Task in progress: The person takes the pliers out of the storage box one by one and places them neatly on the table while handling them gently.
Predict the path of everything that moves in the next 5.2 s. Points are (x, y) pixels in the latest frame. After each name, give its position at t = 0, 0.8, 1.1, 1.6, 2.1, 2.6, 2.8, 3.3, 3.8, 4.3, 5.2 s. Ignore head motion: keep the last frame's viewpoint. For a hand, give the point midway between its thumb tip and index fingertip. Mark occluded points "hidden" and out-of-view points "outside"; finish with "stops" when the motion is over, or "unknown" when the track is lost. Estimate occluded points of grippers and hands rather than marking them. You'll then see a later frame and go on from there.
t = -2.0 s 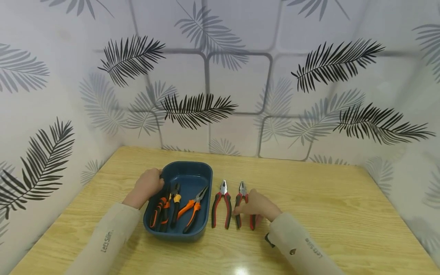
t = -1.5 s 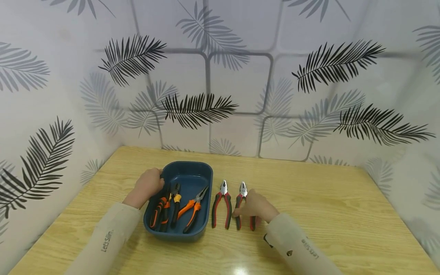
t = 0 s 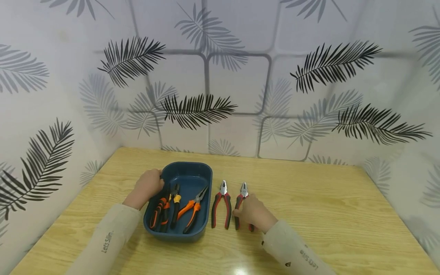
right hand: (242, 201) (238, 207) (236, 203) (224, 194) (195, 191) (167, 202) (163, 206) (161, 213) (163, 215) (164, 209) (163, 211)

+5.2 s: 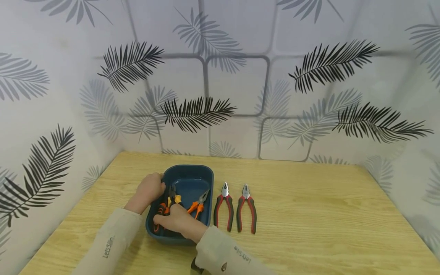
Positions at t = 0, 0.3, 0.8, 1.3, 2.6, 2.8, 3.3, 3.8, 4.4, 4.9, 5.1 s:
black needle-nose pliers with orange stripes: (164, 209) (164, 209) (164, 209) (165, 205) (199, 192) (204, 192) (224, 194) (240, 193) (259, 194) (265, 198) (267, 200)
right hand: (164, 214) (165, 213) (166, 210) (168, 207) (201, 192) (207, 193) (223, 194) (238, 193) (254, 195) (261, 199) (263, 202)

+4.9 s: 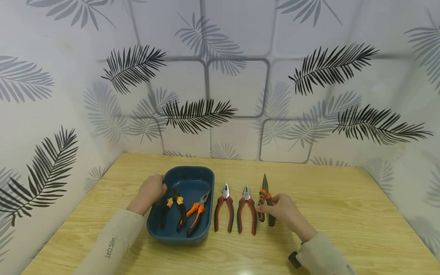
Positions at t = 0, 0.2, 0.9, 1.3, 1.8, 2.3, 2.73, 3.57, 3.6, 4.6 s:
black needle-nose pliers with orange stripes: (265, 199) (267, 201) (269, 205) stops
right hand: (262, 200) (264, 203) (266, 207) (267, 209) (265, 212) (264, 214) (264, 215) (264, 212) (264, 211) (240, 191)

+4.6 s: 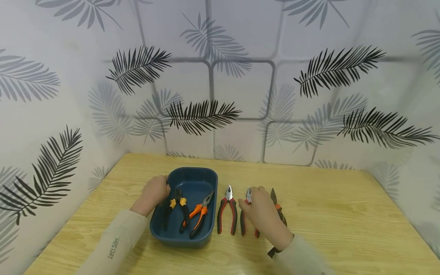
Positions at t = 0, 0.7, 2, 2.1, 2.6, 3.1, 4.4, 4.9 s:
right hand: (244, 193) (200, 194) (172, 211) (172, 212) (175, 213) (180, 211) (185, 212) (184, 212)

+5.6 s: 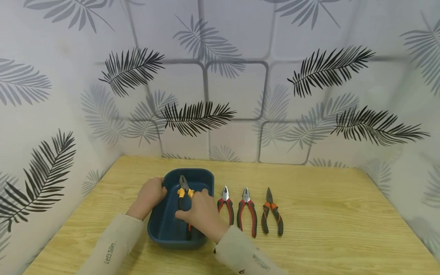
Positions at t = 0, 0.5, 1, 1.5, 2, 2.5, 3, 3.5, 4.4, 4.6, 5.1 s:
yellow and black pliers: (186, 196) (199, 189) (214, 185) (241, 184) (263, 187) (277, 189) (286, 194) (291, 201) (292, 207) stops
right hand: (188, 209) (201, 198) (214, 196) (239, 196) (258, 198) (271, 201) (280, 206) (286, 210) (287, 214) stops

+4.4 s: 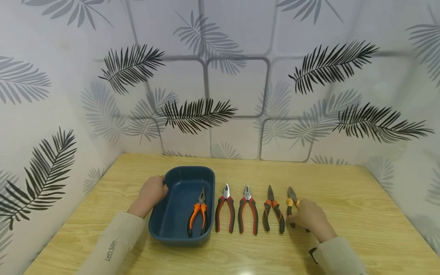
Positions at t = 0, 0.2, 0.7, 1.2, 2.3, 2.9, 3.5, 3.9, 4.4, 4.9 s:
right hand: (288, 212) (288, 213) (289, 214) (289, 212) (283, 203) (246, 193) (214, 184) (200, 191) (197, 203) (198, 212)

